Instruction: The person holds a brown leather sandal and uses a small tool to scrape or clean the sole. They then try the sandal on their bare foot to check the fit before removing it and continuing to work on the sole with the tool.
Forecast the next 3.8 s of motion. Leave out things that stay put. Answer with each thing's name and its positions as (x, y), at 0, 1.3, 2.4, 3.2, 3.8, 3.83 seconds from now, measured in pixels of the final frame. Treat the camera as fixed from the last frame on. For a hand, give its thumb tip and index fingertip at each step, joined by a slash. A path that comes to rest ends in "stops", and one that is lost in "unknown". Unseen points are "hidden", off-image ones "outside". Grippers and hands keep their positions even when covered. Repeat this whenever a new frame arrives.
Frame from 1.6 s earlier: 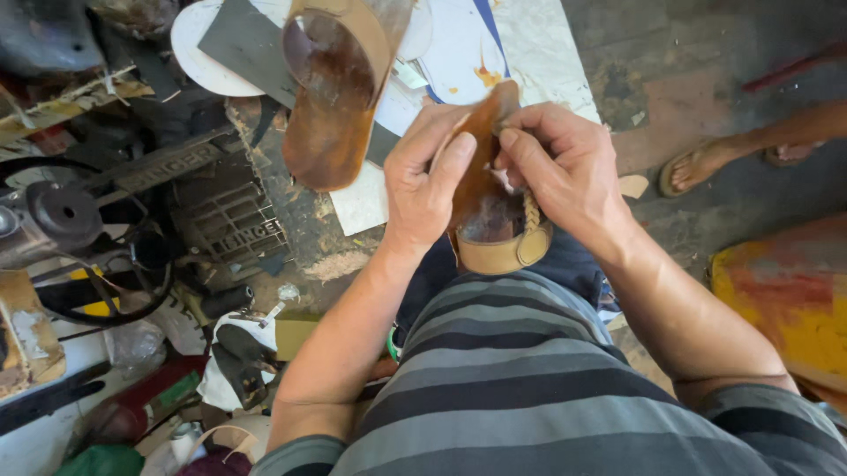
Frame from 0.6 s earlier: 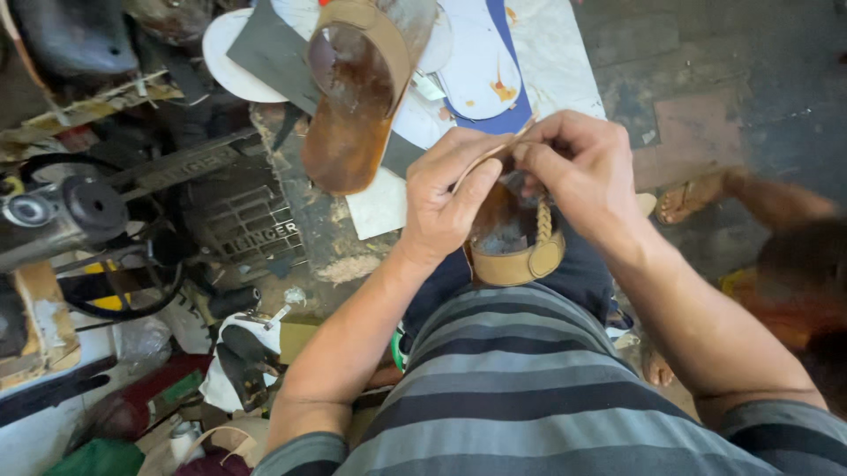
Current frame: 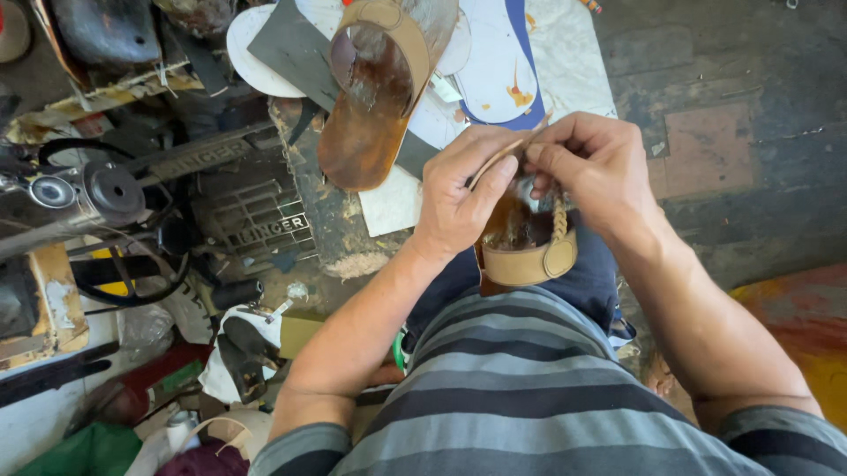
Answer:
brown leather sandal with braided toe strap: (517, 212) (521, 185) (523, 188) (516, 181) stops
left hand: (513, 158)/(527, 137) (489, 143)/(497, 115) (501, 149)/(507, 119) (471, 135)/(478, 108) stops
right hand: (530, 151)/(526, 154) (542, 151)/(540, 145) (545, 149)/(542, 151) (548, 146)/(550, 123) stops

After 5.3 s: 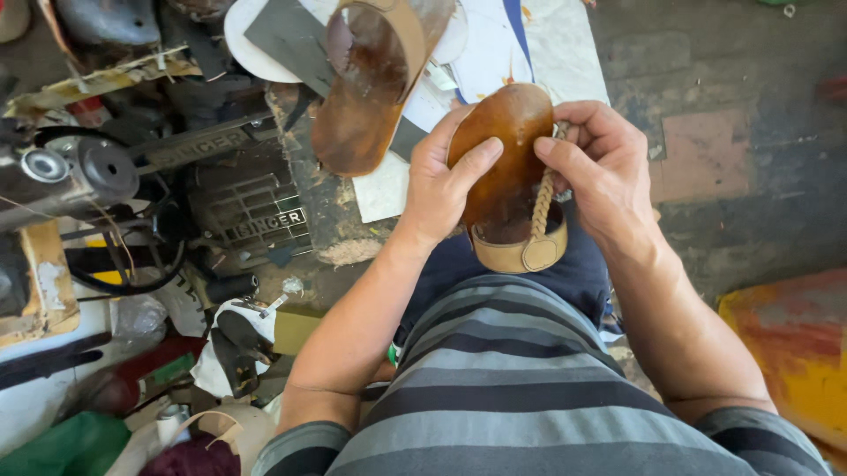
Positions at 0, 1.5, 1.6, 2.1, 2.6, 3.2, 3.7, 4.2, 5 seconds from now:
left hand: (495, 141)/(489, 104) (484, 138)/(470, 101) (483, 139)/(472, 103) (490, 142)/(483, 108) (492, 149)/(487, 114) (491, 154)/(483, 117) (489, 144)/(490, 110) stops
right hand: (542, 141)/(554, 114) (528, 137)/(528, 127) (529, 134)/(531, 126) (520, 137)/(521, 134) (517, 167)/(539, 149) (514, 177)/(548, 142) (513, 172)/(551, 130) (511, 168)/(550, 142) (537, 150)/(532, 147)

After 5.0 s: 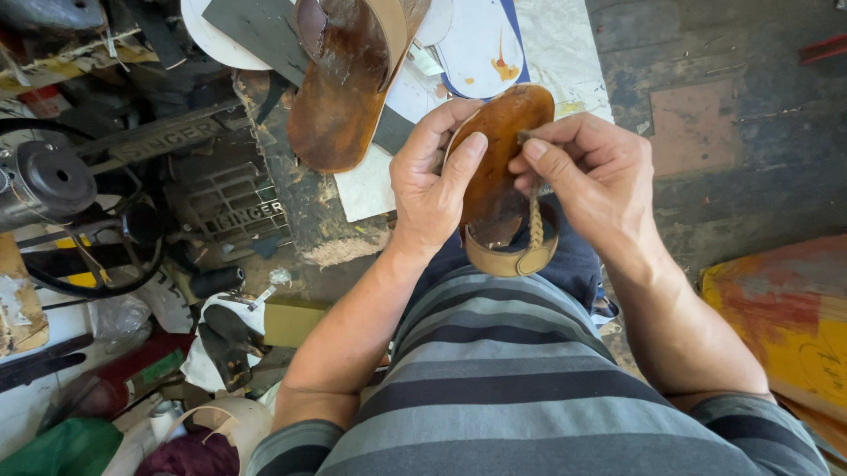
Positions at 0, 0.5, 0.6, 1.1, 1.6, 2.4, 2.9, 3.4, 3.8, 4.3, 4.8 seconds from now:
left hand: (480, 138)/(476, 100) (498, 153)/(492, 104) (503, 152)/(504, 106) (486, 140)/(495, 107) (485, 134)/(496, 108) (500, 140)/(507, 117) (496, 134)/(500, 111) (497, 130)/(499, 109) (488, 134)/(493, 111) (476, 121)/(476, 94) (480, 119)/(482, 91)
right hand: (533, 142)/(528, 138) (539, 133)/(532, 142) (541, 132)/(534, 141) (550, 134)/(541, 135) (542, 140)/(537, 146) (532, 131)/(526, 146) (529, 129)/(523, 135) (529, 130)/(521, 135) (530, 137)/(532, 144) (529, 134)/(519, 126) (530, 127)/(532, 139)

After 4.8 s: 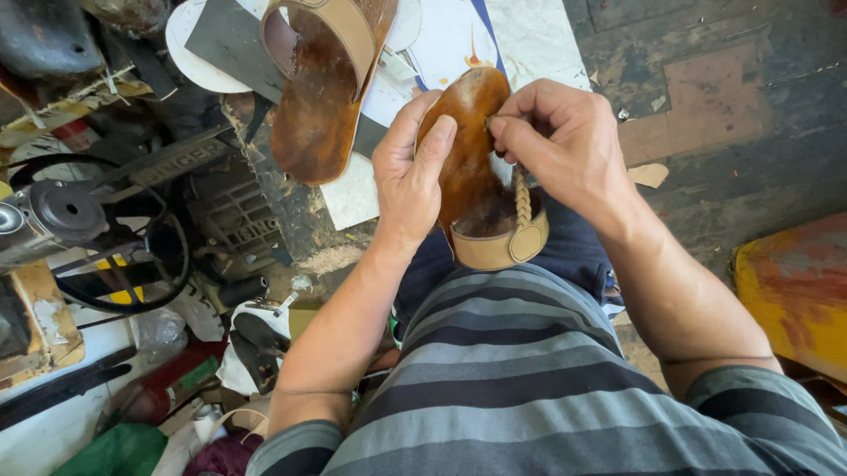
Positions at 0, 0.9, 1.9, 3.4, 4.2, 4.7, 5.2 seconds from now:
brown leather sandal with braided toe strap: (479, 172) (479, 174) (478, 188) (473, 179) (474, 169) (466, 181) (428, 225)
left hand: (445, 122)/(448, 93) (451, 130)/(450, 104) (456, 132)/(461, 99) (444, 128)/(456, 99) (430, 117)/(457, 98) (443, 153)/(443, 121) (425, 195)/(419, 159)
right hand: (499, 124)/(502, 136) (487, 126)/(489, 133) (484, 114)/(477, 115) (482, 110)/(477, 120) (478, 108)/(484, 116) (481, 150)/(470, 131) (451, 209)/(422, 188)

